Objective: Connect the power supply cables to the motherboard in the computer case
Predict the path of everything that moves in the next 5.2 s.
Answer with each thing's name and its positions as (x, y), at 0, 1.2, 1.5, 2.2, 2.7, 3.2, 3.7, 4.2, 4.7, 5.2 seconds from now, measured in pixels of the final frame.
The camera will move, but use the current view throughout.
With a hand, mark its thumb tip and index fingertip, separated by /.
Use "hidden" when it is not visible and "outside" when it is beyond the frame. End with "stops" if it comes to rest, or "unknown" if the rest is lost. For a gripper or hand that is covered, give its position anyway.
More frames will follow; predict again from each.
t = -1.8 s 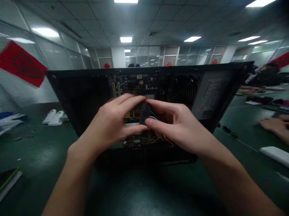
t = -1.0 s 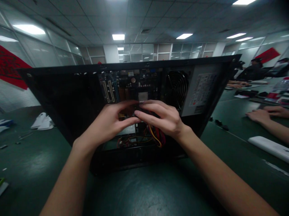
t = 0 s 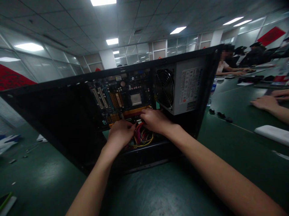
left hand: (134, 125)/(134, 132) (135, 130)/(133, 134) (134, 129)/(133, 134) (136, 127)/(134, 131) (136, 127)/(134, 129) (135, 128)/(135, 132) (134, 132)/(135, 139) (133, 132)/(136, 136) (134, 130)/(135, 137) (131, 126)/(133, 127)

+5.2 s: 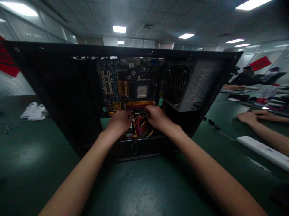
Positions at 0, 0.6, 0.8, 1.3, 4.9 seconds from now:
black computer case: (137, 103) (137, 103) (137, 103) (137, 103) outside
left hand: (133, 116)/(133, 119) (136, 116)/(134, 117) (136, 116)/(135, 120) (143, 123)/(140, 126) unknown
right hand: (149, 115)/(144, 114) (149, 115)/(146, 115) (150, 116)/(146, 116) (148, 116)/(146, 117) (61, 190)/(73, 159)

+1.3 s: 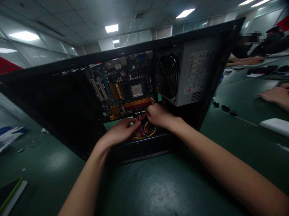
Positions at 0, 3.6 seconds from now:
black computer case: (132, 102) outside
right hand: (148, 115)/(148, 115) (73, 196)/(81, 166)

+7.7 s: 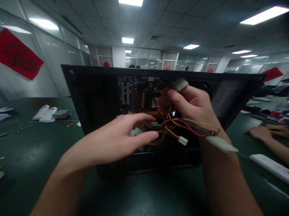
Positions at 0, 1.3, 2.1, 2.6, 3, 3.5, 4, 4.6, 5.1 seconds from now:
power cable bunch with white Molex connectors: (178, 117) (149, 112) (132, 127) (118, 121) (126, 120) (136, 121) (137, 120) (138, 119) (142, 113)
left hand: (159, 135)/(161, 119) (146, 133)/(148, 109) (123, 151)/(128, 146) (106, 133)/(111, 117) (123, 138)/(122, 122) (136, 134)/(136, 120) (141, 134)/(138, 118) (140, 126)/(139, 117) (143, 115)/(144, 113)
right hand: (165, 91)/(161, 99) (151, 119)/(148, 116) (143, 129)/(138, 132) (152, 129)/(151, 130) (149, 122)/(147, 126) (167, 136)/(154, 132) (143, 117)/(139, 126) (144, 131)/(140, 136) (144, 114)/(142, 130)

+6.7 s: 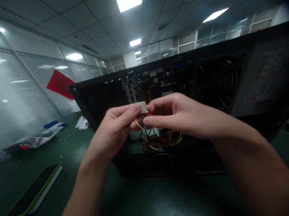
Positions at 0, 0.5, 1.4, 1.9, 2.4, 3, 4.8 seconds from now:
power cable bunch with white Molex connectors: (142, 113) (148, 111) (140, 109) (144, 110) (145, 105) (152, 109) (105, 95)
left hand: (145, 106)/(153, 113) (152, 123)/(153, 109) (138, 117)/(138, 105) (141, 117)/(143, 109) (144, 115)/(143, 105) (150, 119)/(150, 109) (103, 110)/(99, 96)
right hand: (140, 127)/(144, 128) (150, 119)/(150, 121) (136, 117)/(137, 121) (136, 123)/(136, 118) (136, 116)/(139, 115) (148, 122)/(151, 119) (163, 113)/(155, 98)

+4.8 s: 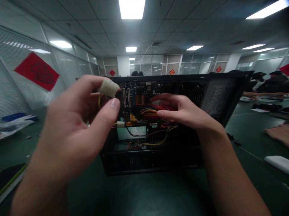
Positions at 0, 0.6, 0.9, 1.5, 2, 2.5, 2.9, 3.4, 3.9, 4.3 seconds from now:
black 24-pin power connector with multicolored cable: (142, 112) (143, 105) (143, 114) (138, 116) (137, 122) (151, 124) (155, 129) (154, 130) stops
power cable bunch with white Molex connectors: (108, 93) hidden hidden hidden hidden hidden (115, 147) stops
left hand: (121, 103)/(119, 93) (153, 116)/(146, 95) (146, 125)/(147, 103) (140, 126)/(141, 107) (138, 133)/(142, 116) (146, 128)/(146, 126) (154, 129)/(153, 140) (151, 133)/(150, 141) (150, 131)/(150, 138) (150, 132)/(150, 138)
right hand: (155, 114)/(149, 102) (158, 102)/(153, 103) (141, 111)/(144, 117) (135, 114)/(133, 115) (147, 125)/(137, 120) (155, 121)/(150, 118) (157, 126)/(154, 124) (155, 128)/(154, 126) stops

